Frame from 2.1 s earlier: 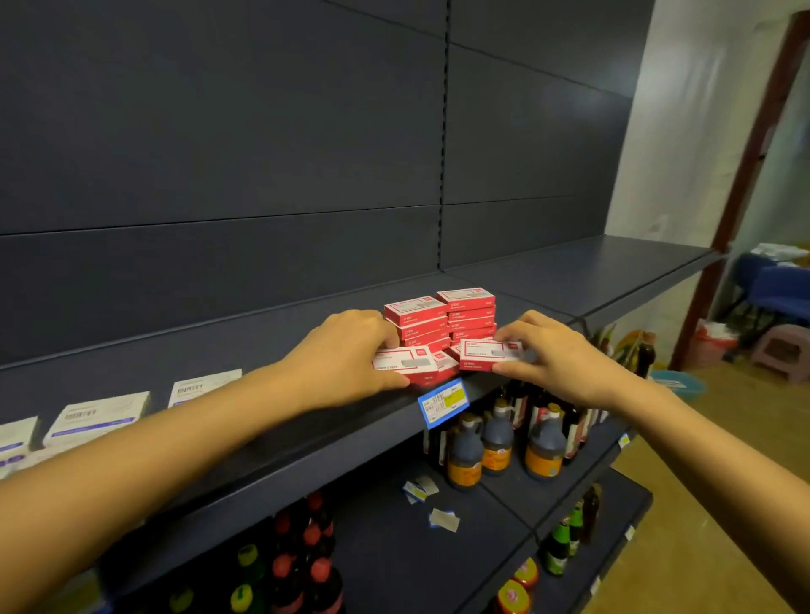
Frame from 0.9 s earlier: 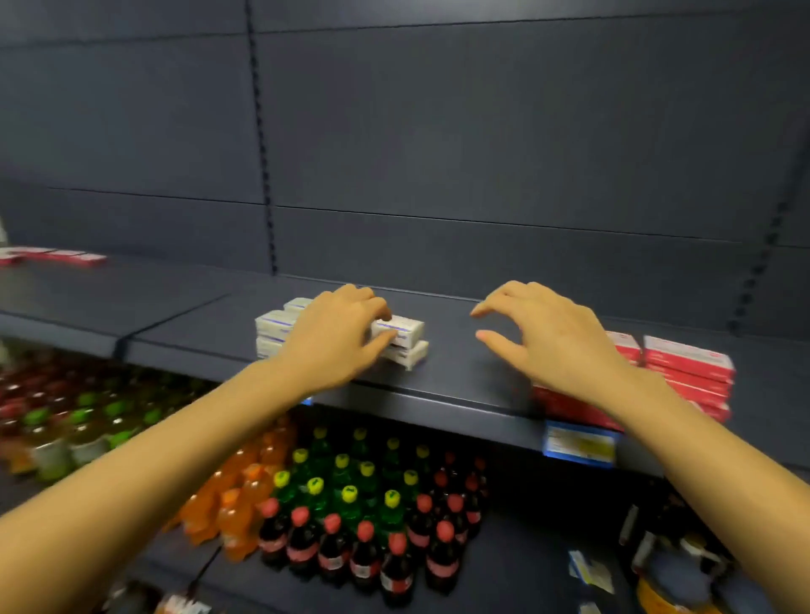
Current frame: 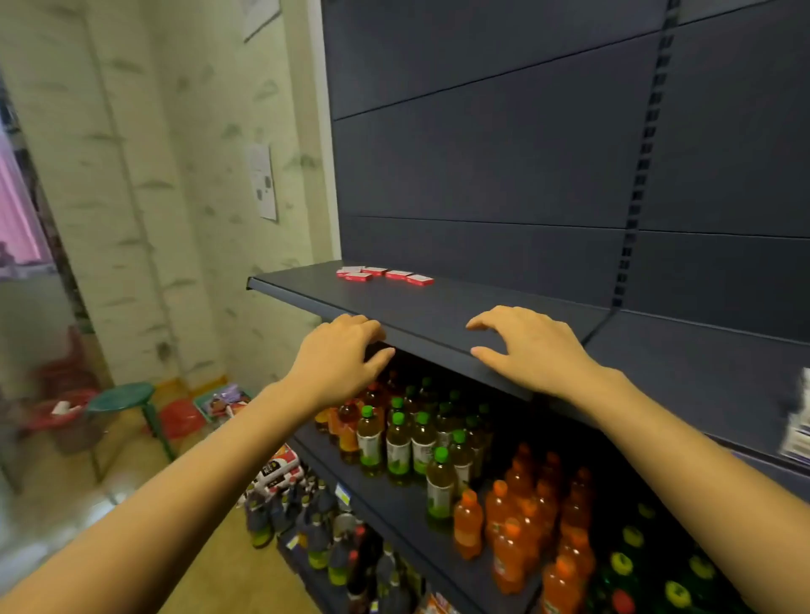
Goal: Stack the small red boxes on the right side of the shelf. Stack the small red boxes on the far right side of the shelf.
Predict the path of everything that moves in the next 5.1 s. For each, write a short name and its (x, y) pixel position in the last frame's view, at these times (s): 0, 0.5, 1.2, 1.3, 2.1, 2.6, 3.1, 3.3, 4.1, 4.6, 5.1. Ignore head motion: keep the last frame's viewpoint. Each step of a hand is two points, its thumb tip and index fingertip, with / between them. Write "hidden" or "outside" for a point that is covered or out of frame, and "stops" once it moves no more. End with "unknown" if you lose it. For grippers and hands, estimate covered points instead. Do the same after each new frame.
small red box: (399, 275) (399, 275) (399, 275) (399, 275) (412, 273) (479, 281) (654, 371) (798, 443) outside outside hidden
small red box: (419, 280) (419, 280) (419, 280) (417, 280) (441, 286) (509, 301) (770, 484) outside hidden hidden hidden
left hand: (394, 344)/(383, 337) (356, 294)/(349, 289) (372, 270)/(371, 266) (374, 266)/(374, 262) (408, 276)/(417, 270) (473, 285)/(492, 276) (640, 380)/(678, 362) (777, 455)/outside outside unknown
right hand: (467, 339)/(460, 314) (402, 292)/(401, 277) (404, 278)/(417, 269) (406, 280)/(422, 271) (430, 281)/(447, 272) (497, 300)/(525, 293) (746, 488)/outside outside unknown

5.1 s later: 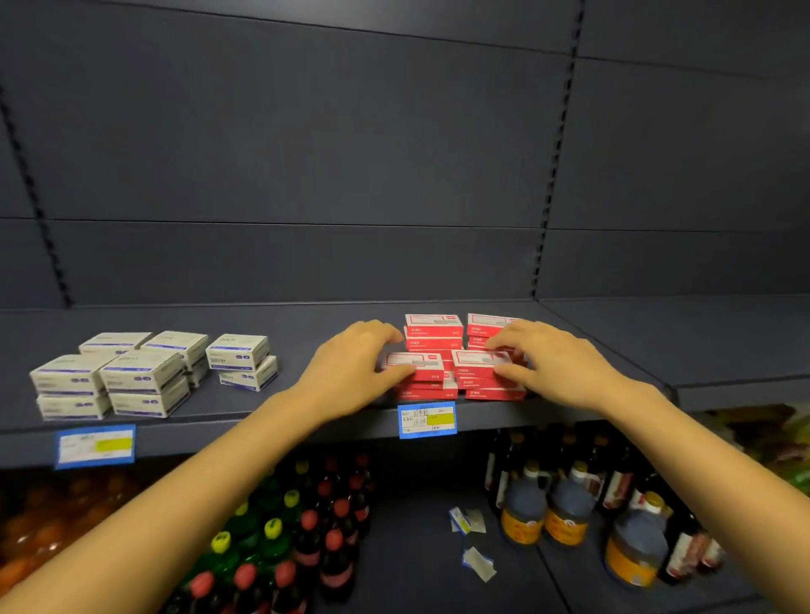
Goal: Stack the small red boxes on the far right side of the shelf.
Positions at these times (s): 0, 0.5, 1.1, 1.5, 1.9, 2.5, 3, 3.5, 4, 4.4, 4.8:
small red box: outside outside outside outside outside outside outside outside outside outside (19, 429)
small red box: outside outside outside outside outside outside outside outside outside outside (61, 526)
left hand: (417, 361)/(406, 330) (169, 336)/(150, 315) outside outside outside outside outside outside outside outside outside
right hand: (487, 359)/(480, 330) (259, 334)/(241, 294) outside outside outside outside outside outside outside outside (5, 555)/(96, 492)

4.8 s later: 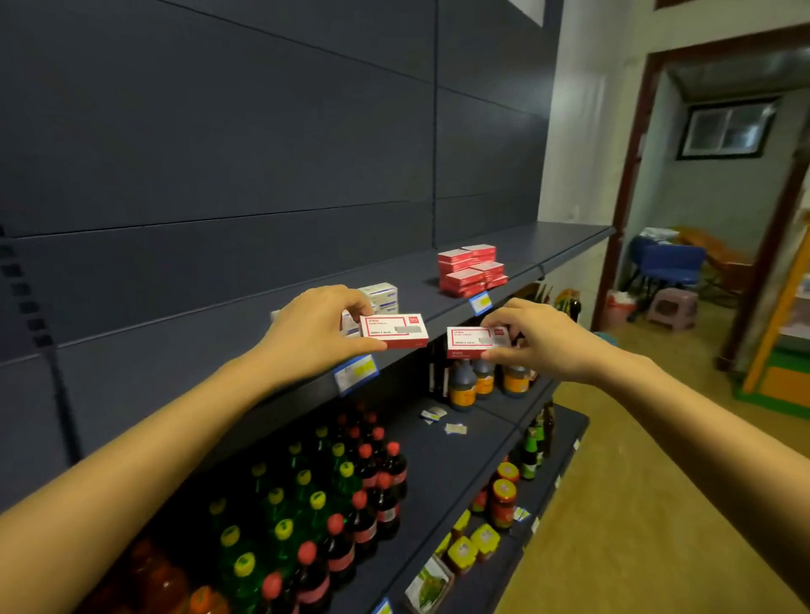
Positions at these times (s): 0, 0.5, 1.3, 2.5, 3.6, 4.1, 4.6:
small red box: (394, 330) (465, 276) (465, 267) hidden hidden hidden hidden
small red box: (476, 342) (526, 283) (496, 254) hidden hidden hidden hidden
left hand: (386, 342)/(373, 315) (466, 279)/(448, 263) (468, 270)/(450, 261) outside unknown
right hand: (478, 351)/(476, 325) (523, 289)/(520, 270) (497, 258)/(485, 244) (136, 438)/(51, 403) unknown

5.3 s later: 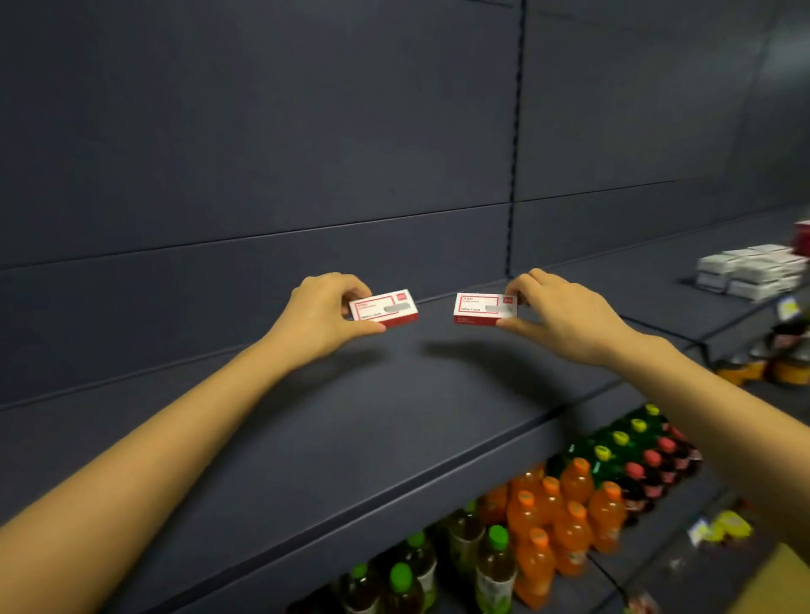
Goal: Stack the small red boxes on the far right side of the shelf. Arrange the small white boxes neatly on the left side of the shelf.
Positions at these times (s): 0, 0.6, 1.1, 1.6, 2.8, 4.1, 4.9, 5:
small red box: (383, 310) (713, 285) outside outside outside hidden hidden hidden
small red box: (483, 309) outside outside outside outside hidden hidden hidden
white paper clip box: (732, 258) (732, 258) (732, 258) (732, 258) (732, 258) (726, 259) (653, 242) (646, 246)
white paper clip box: (770, 248) (770, 248) (770, 248) (770, 248) (770, 248) (765, 248) (698, 218) (682, 216)
left hand: (386, 326)/(374, 296) (730, 300)/(708, 273) outside outside outside (733, 265)/(718, 257) (657, 245)/(643, 240) (649, 250)/(637, 244)
right hand: (493, 314)/(506, 288) outside outside outside outside (776, 253)/(744, 246) (695, 219)/(679, 215) (680, 218)/(665, 214)

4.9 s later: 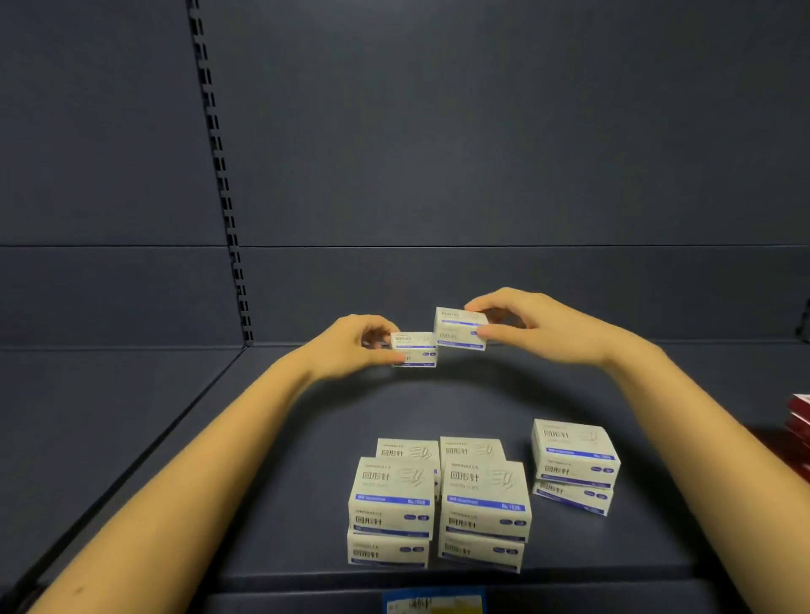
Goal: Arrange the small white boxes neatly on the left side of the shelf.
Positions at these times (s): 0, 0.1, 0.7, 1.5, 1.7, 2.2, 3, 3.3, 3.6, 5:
white paper clip box: (461, 328) (458, 318) (459, 355) (452, 354) stops
white paper clip box: (392, 494) (392, 494) (392, 494) (392, 494) (392, 494) (393, 492) (413, 366) (415, 377) (415, 375) (416, 369)
white paper clip box: (485, 498) (485, 498) (485, 498) (485, 498) (485, 498) (486, 493) (473, 337) (470, 362) (461, 374) (460, 371)
left hand: (405, 358)/(405, 342) (403, 362)/(405, 346) (401, 362)/(398, 342) (415, 354)/(417, 358) (406, 432)/(408, 416) (380, 522)/(388, 464) (412, 377)/(400, 356) (412, 383)/(399, 361) (412, 379)/(400, 358) (386, 478)/(396, 446)
right hand: (478, 328)/(461, 312) (475, 319)/(461, 305) (471, 356)/(461, 339) (479, 324)/(459, 324) (487, 381)/(459, 386) (505, 566)/(477, 467) (476, 355)/(473, 328) (475, 375)/(472, 348) (465, 384)/(468, 356) (482, 484)/(476, 452)

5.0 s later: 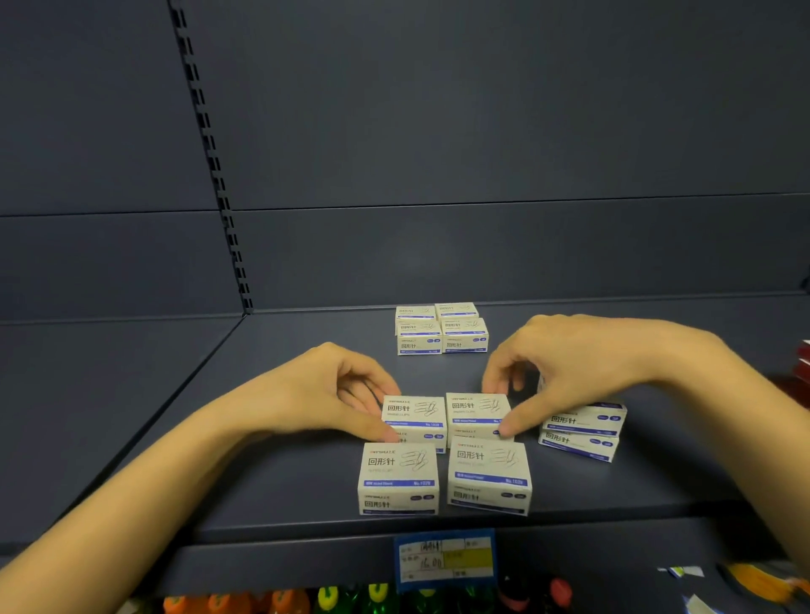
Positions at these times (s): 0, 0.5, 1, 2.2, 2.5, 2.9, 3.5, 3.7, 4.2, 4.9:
white paper clip box: (414, 420) (411, 355) (422, 356) (425, 356) (425, 356) (425, 356) (425, 356) (425, 356) (425, 356) hidden
white paper clip box: (478, 415) (473, 388) (487, 340) (479, 355) stops
white paper clip box: (399, 477) (399, 477) (399, 477) (399, 477) (399, 481) (401, 462) (418, 385) (420, 383) (423, 380) (437, 385)
white paper clip box: (489, 475) (489, 475) (489, 475) (489, 475) (489, 475) (490, 477) (485, 362) (488, 369) (479, 376) (486, 379)
white paper clip box: (585, 414) (585, 414) (585, 414) (585, 414) (585, 414) (585, 414) (585, 414) (585, 414) (585, 414) (589, 397)
left hand: (393, 434)/(402, 404) (397, 371)/(396, 344) (412, 372)/(404, 342) (393, 357)/(397, 364) (393, 514)/(406, 453) (394, 486)/(401, 431) (413, 398)/(407, 369) (416, 396)/(405, 364) (421, 390)/(404, 364) (490, 401)/(484, 361)
right hand: (489, 437)/(482, 408) (479, 398)/(479, 379) (497, 349)/(487, 327) (507, 343)/(489, 338) (517, 455)/(494, 422) (507, 512)/(496, 443) (490, 378)/(477, 337) (493, 377)/(484, 344) (480, 382)/(479, 348) (604, 430)/(579, 381)

